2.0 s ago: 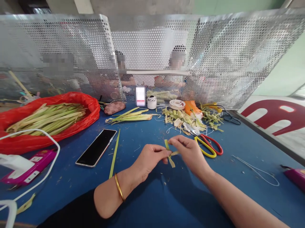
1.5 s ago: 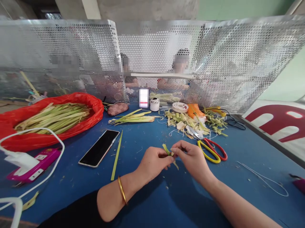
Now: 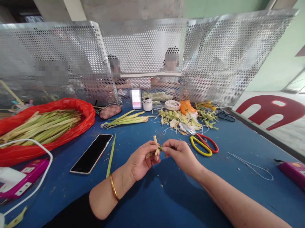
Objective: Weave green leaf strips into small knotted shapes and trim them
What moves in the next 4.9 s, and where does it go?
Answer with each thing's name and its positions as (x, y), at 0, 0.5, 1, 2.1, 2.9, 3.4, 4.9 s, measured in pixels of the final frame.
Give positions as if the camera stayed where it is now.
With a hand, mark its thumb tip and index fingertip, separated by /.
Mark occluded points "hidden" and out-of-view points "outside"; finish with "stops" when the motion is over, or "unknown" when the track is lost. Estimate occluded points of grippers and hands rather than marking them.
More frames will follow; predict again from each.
left hand: (159, 147)/(158, 146) (157, 140)/(160, 140) (163, 149)/(162, 146) (158, 141)/(164, 142) (163, 150)/(164, 152) (161, 144)/(161, 151) (162, 143)/(161, 145)
right hand: (162, 148)/(163, 153) (165, 144)/(163, 140) (166, 146)/(164, 152) (169, 138)/(166, 139) (166, 145)/(167, 151) (164, 146)/(164, 149) (162, 147)/(161, 155)

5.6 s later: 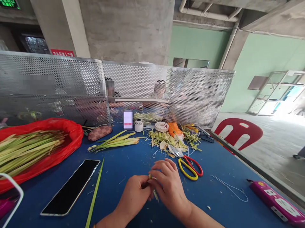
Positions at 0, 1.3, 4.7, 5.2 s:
small knotted green leaf shape: (152, 181) hidden (138, 186) (138, 186)
red and yellow handled scissors: (185, 162) (183, 160) (171, 171) (170, 169)
narrow green leaf strip: (120, 138) (120, 138) (123, 143) (135, 142)
right hand: (153, 175)/(150, 175) (191, 165)/(188, 168) (179, 187)/(171, 177) (175, 183)/(171, 177)

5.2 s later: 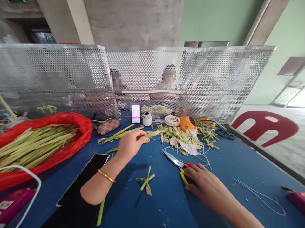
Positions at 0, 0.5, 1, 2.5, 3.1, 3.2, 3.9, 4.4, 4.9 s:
red and yellow handled scissors: (183, 167) (201, 187) stops
narrow green leaf strip: (143, 137) (159, 161) (158, 153) (162, 162) (159, 159) (159, 158) (130, 133) stops
pale green layered husk shoot: (144, 141) (144, 141) (144, 141) (144, 141) (144, 141) (144, 141) (144, 141) (144, 141) (143, 147)
left hand: (146, 137)/(147, 136) (159, 163)/(160, 167) (160, 156)/(158, 161) (163, 165)/(158, 165) (153, 155)/(149, 163) (150, 154)/(145, 161) (128, 137)/(130, 138) (134, 142)/(133, 145) (142, 144)/(142, 145)
right hand: (188, 182)/(184, 176) (164, 166)/(166, 167) (167, 164)/(169, 165) (167, 164)/(166, 170) (169, 161)/(167, 164) (169, 162)/(167, 165) (166, 163)/(165, 167) (164, 167)/(164, 169) (166, 165)/(163, 165)

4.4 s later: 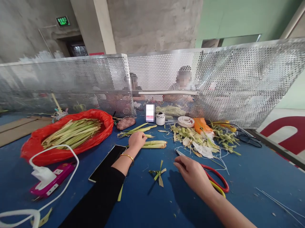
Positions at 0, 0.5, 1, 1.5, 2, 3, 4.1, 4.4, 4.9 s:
pale green layered husk shoot: (152, 144) (156, 142) (176, 151) (174, 140) (172, 141) (174, 144) (174, 149) (174, 149) (167, 145)
pale tapered husk leaf: hidden hidden hidden hidden hidden hidden (182, 151) (180, 148) (175, 147)
torn pale husk scrap: hidden hidden hidden hidden hidden hidden hidden (186, 154) (207, 152)
left hand: (148, 138)/(146, 141) (155, 140)/(155, 141) (177, 145)/(178, 145) (182, 145)/(175, 143) (175, 148)/(175, 146) (180, 146)/(178, 146) (178, 151)/(178, 147) (179, 152)/(178, 148) (169, 143)/(170, 143)
right hand: (176, 162)/(175, 165) (178, 161)/(175, 162) (187, 153)/(184, 153) (186, 149)/(185, 154) (185, 147)/(183, 155) (184, 150)/(184, 160) (190, 153)/(183, 145) (184, 152)/(183, 153) (203, 141)/(201, 143)

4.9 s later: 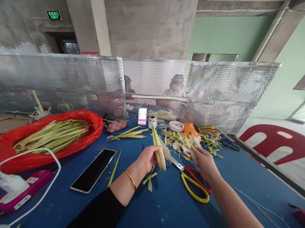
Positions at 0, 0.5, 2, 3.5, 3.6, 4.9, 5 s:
red and yellow handled scissors: (186, 174) (186, 174) (187, 175) (189, 163) (187, 167) (181, 177) (180, 177)
pale green layered husk shoot: (158, 149) (162, 149) (124, 145) stops
pale tapered husk leaf: (166, 151) (174, 150) (160, 169) (160, 159) (158, 160) (157, 172) (157, 171)
left hand: (160, 147)/(161, 147) (165, 149)/(166, 146) (167, 162)/(166, 165) (171, 149)/(169, 151) (168, 149)/(167, 150) (169, 160)/(168, 163) (169, 159)/(168, 163)
right hand: (191, 145)/(190, 147) (177, 153)/(176, 162) (192, 174)/(190, 168) (183, 165)/(182, 161) (184, 170)/(183, 162) (195, 190)/(186, 176) (196, 191)/(184, 170)

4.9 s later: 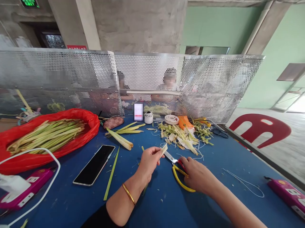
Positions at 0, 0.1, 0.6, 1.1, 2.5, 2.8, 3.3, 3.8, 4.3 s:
red and yellow handled scissors: (176, 165) (176, 164) (186, 164) (184, 166) (179, 172) stops
pale tapered husk leaf: (155, 161) (155, 161) (154, 159) (155, 159) (156, 162) (157, 162) (162, 157) (164, 167) (157, 163)
crumpled white tissue: hidden hidden hidden hidden (186, 137) (192, 132) (171, 143) (172, 141) (163, 155)
right hand: (189, 174)/(181, 163) (190, 175)/(179, 158) (188, 172)/(181, 161) (183, 175)/(177, 161) (186, 134)/(185, 136) (193, 126)/(193, 125) (175, 144)/(174, 145) (177, 147)/(177, 150) (164, 166)/(161, 169)

